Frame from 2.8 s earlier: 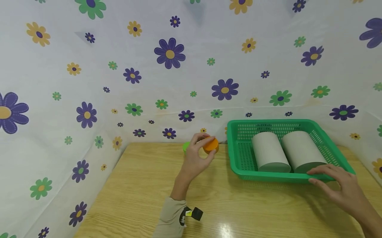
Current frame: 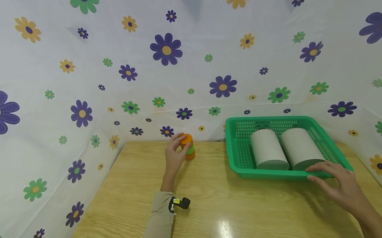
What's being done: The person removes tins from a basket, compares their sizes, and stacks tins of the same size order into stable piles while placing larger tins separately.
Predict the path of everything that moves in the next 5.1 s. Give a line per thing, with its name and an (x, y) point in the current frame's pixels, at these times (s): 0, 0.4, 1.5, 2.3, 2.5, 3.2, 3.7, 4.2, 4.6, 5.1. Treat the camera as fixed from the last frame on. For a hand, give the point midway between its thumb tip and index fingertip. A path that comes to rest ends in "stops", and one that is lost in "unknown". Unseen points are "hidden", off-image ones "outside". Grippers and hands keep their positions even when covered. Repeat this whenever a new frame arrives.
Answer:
left hand: (189, 140) (189, 139) (191, 135) (203, 136) (207, 138) (229, 141) (252, 141) (264, 138) (269, 138) (269, 136)

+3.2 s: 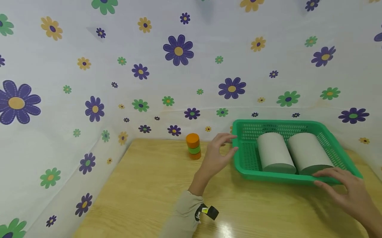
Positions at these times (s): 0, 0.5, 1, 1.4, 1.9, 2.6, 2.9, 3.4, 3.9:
large white tin: (276, 153) (276, 153) (276, 153) (277, 154) (279, 153) (277, 154) (276, 152) (276, 145) (276, 140)
left hand: (236, 142) (259, 143) (271, 141) (276, 141) (276, 139) (276, 141) (275, 138) (276, 131) (273, 127)

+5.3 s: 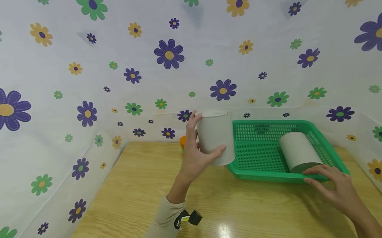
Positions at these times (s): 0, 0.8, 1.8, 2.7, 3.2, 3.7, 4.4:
large white tin: (215, 138) (176, 133) (156, 140) (159, 145) stops
left hand: (214, 131) (173, 130) (157, 135) (159, 143) (159, 142) (159, 142) (156, 134)

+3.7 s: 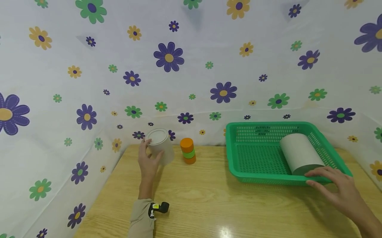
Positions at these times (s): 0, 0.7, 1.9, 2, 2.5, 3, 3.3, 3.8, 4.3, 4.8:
left hand: (159, 144) (156, 137) (182, 138) (186, 139) (198, 143) (208, 147) (220, 148) (241, 144) (257, 142) (274, 139)

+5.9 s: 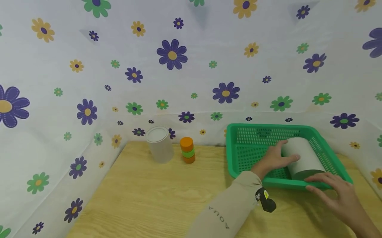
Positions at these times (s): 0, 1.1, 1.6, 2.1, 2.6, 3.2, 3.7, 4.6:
large white tin: (302, 158) (305, 158) (304, 159) (299, 151) (297, 142) (285, 138) (275, 141) (251, 151)
left hand: (290, 147) (298, 144) (297, 145) (293, 136) (289, 128) (278, 126) (268, 129) (243, 142)

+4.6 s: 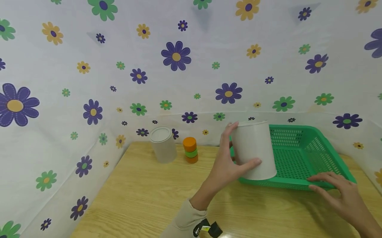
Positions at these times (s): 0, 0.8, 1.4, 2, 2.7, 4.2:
large white tin: (254, 150) (215, 157) (184, 157) (163, 164) (152, 167) (149, 168)
left hand: (246, 141) (210, 153) (182, 155) (162, 161) (153, 163) (147, 170)

